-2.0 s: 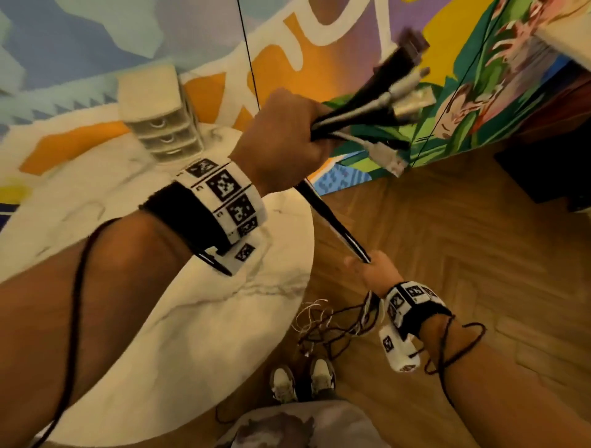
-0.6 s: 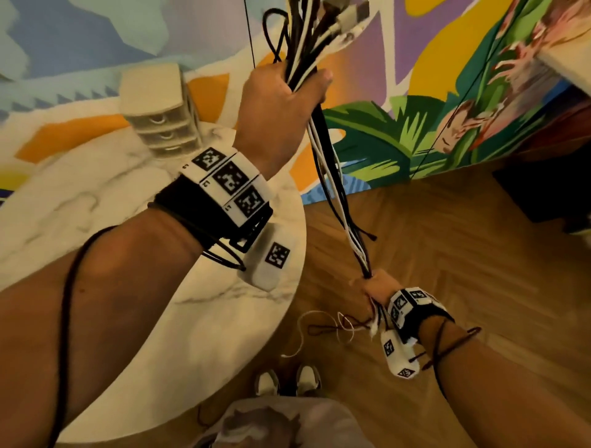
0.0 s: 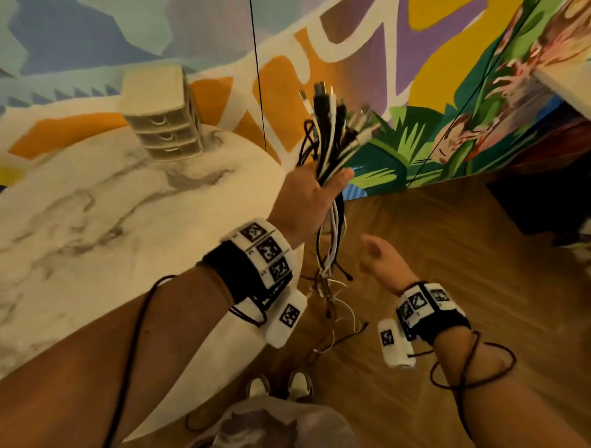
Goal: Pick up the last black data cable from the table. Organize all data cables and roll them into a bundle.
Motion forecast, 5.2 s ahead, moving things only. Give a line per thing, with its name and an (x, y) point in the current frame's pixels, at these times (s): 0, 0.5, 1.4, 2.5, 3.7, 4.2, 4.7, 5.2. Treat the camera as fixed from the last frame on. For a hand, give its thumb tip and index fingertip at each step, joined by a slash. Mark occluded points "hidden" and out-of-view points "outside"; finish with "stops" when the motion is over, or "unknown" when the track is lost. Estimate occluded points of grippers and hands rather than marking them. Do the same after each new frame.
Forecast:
bundle of black and white data cables: (334, 217) (309, 192) (248, 181) (228, 249) (223, 238) (230, 224) (228, 198) (212, 175)
left hand: (347, 168)/(344, 185) (284, 170)/(272, 196) (270, 176)/(258, 207) (231, 204)/(230, 198) (224, 176)/(214, 175) (223, 153)/(203, 173) (167, 118)/(192, 133) (159, 75)/(139, 116)
right hand: (358, 262)/(358, 236) (339, 223)/(346, 237) (252, 246)/(255, 247) (180, 139)/(156, 154) (222, 184)/(206, 174) (220, 220)/(225, 230) (235, 217)/(237, 206) (243, 190)/(269, 211)

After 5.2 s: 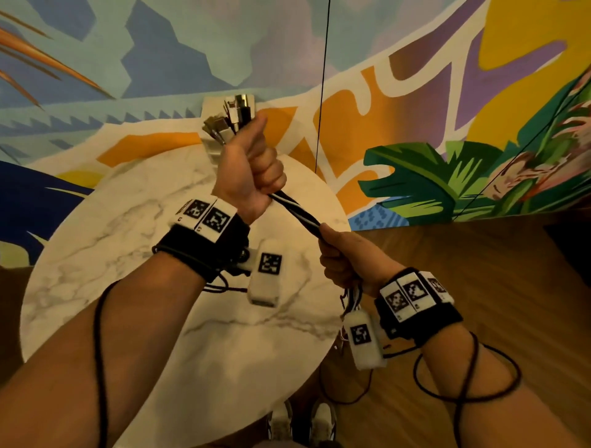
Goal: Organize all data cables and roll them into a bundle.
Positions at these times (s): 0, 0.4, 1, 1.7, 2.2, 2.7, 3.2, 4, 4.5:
bundle of black and white data cables: (297, 211) (306, 242) (308, 192) (309, 212) (318, 207) (323, 221) (314, 194) (301, 190) (306, 202)
left hand: (266, 120)/(247, 156) (299, 307)/(287, 305) (318, 236)/(317, 240) (300, 189)/(298, 190) (342, 213)/(340, 218) (322, 187)/(322, 190) (339, 206)/(334, 217) (286, 183)/(279, 201) (301, 193)/(285, 209)
right hand: (321, 225)/(343, 248) (318, 234)/(337, 255) (330, 192)/(346, 230) (309, 217)/(308, 239) (324, 247)/(347, 249) (311, 237)/(321, 251) (309, 237)/(334, 244) (279, 274)/(295, 281) (360, 271)/(363, 279)

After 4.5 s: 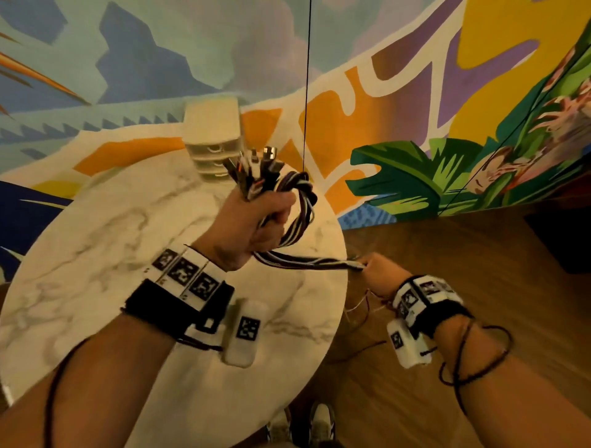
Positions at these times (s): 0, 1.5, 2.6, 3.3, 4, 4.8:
bundle of black and white data cables: (297, 208) (266, 182) (306, 240) (329, 222) (316, 277) (285, 215)
left hand: (293, 200)/(277, 218) (264, 152)/(257, 179) (285, 176)/(287, 197) (317, 190)/(297, 217) (297, 321)/(295, 315) (288, 241)/(282, 243)
right hand: (354, 274)/(358, 282) (389, 316)/(407, 326) (312, 270)/(311, 247) (320, 261)/(329, 288) (307, 249)/(326, 282) (315, 220)/(328, 250)

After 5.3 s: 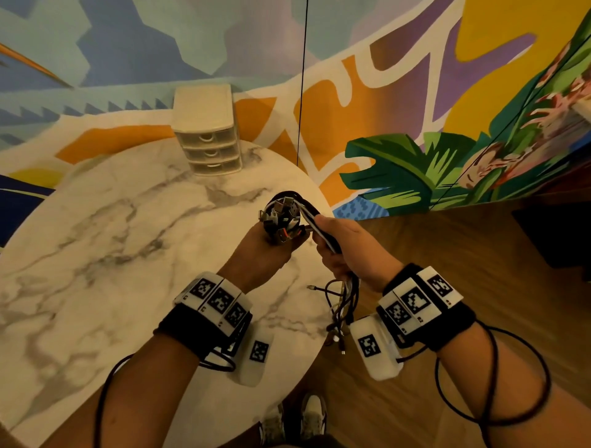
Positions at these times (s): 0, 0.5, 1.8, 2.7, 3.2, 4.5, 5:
bundle of black and white data cables: (291, 212) (298, 213) (296, 243) (291, 256) (289, 228) (268, 221) (301, 236)
left hand: (306, 229)/(295, 247) (311, 226)/(300, 262) (274, 222)/(265, 234) (306, 218)/(311, 231) (277, 206)/(265, 221) (246, 200)/(243, 216) (285, 223)/(274, 241)
right hand: (318, 215)/(324, 244) (318, 220)/(318, 247) (295, 245)/(290, 236) (308, 188)/(296, 215) (289, 261)/(278, 247) (325, 282)/(324, 289) (270, 291)/(266, 275)

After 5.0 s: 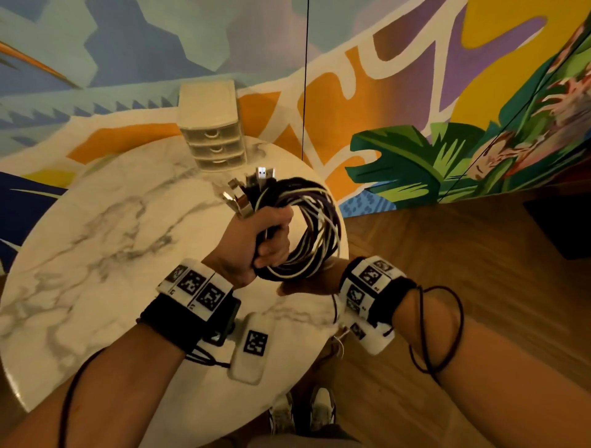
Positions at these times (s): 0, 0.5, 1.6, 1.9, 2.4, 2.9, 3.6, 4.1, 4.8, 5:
bundle of black and white data cables: (305, 226) (332, 263) (287, 230) (281, 227) (278, 222) (283, 230) (281, 251) (274, 245) (266, 240) (270, 242)
left hand: (289, 213)/(278, 231) (331, 277)/(334, 275) (308, 224)/(311, 220) (278, 227)/(280, 230) (273, 227)/(277, 220) (286, 239)/(288, 229) (280, 247)/(282, 238) (269, 241)/(270, 235) (258, 234)/(258, 233) (267, 236)/(266, 236)
right hand: (276, 281)/(272, 266) (339, 251)/(337, 251) (304, 204)/(279, 215) (308, 203)/(309, 218) (288, 208)/(287, 224) (293, 218)/(295, 236) (283, 203)/(283, 225) (284, 203)/(277, 229) (280, 242)/(285, 218) (288, 229)/(284, 231)

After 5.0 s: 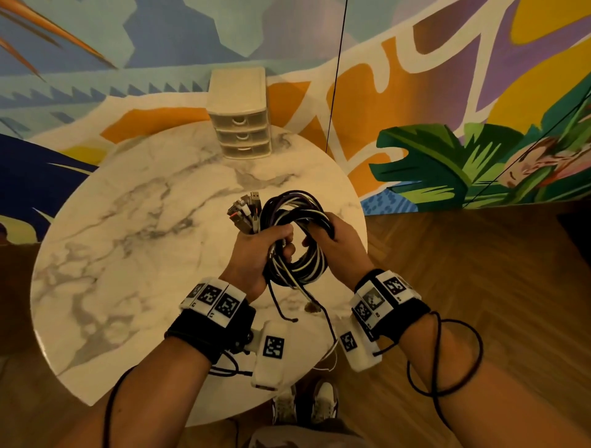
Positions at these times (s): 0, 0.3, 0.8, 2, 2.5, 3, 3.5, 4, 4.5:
bundle of black and white data cables: (291, 233) (292, 233) (287, 232) (285, 230) (287, 224) (280, 201) (275, 197) (238, 178) (234, 184)
left hand: (289, 226)/(288, 226) (292, 229)/(291, 229) (284, 227)/(285, 228) (285, 225)/(285, 227) (286, 221)/(292, 220) (274, 201)/(278, 200) (270, 198)/(275, 195) (234, 175)/(235, 178) (233, 183)/(234, 184)
right hand: (310, 221)/(306, 223) (309, 214)/(318, 232) (307, 232)/(306, 224) (309, 214)/(328, 226) (305, 202)/(308, 218) (280, 298)/(282, 283) (268, 299)/(273, 296) (334, 290)/(343, 285) (351, 263)/(357, 291)

